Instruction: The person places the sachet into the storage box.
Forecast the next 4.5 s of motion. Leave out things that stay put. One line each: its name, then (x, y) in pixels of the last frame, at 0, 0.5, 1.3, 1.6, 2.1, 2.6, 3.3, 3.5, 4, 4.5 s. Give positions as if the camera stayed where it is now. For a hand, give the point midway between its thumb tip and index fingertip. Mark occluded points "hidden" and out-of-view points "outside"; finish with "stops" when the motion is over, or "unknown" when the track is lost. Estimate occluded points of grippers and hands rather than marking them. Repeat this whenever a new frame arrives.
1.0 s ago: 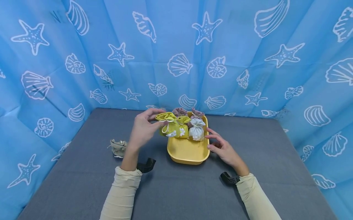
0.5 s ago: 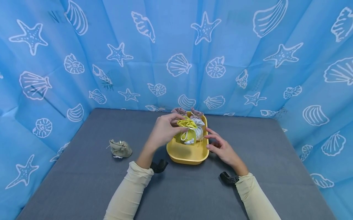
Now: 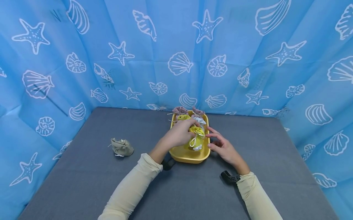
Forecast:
gray-green drawstring sachet with white flower: (122, 148) (122, 148) (122, 148) (122, 148) (122, 148) (122, 148) (122, 148) (122, 147) (122, 144) (125, 140)
left hand: (201, 132) (202, 137) (204, 132) (194, 130) (162, 123) (131, 119) (130, 138) (130, 140) (130, 138) (132, 133)

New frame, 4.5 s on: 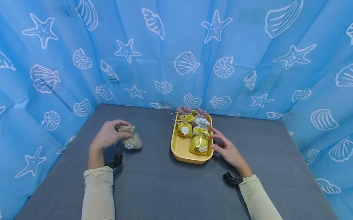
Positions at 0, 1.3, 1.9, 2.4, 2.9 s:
gray-green drawstring sachet with white flower: (130, 137) (172, 126) (185, 133) (186, 142) (185, 143)
left hand: (136, 131) (174, 119) (191, 126) (192, 136) (193, 137)

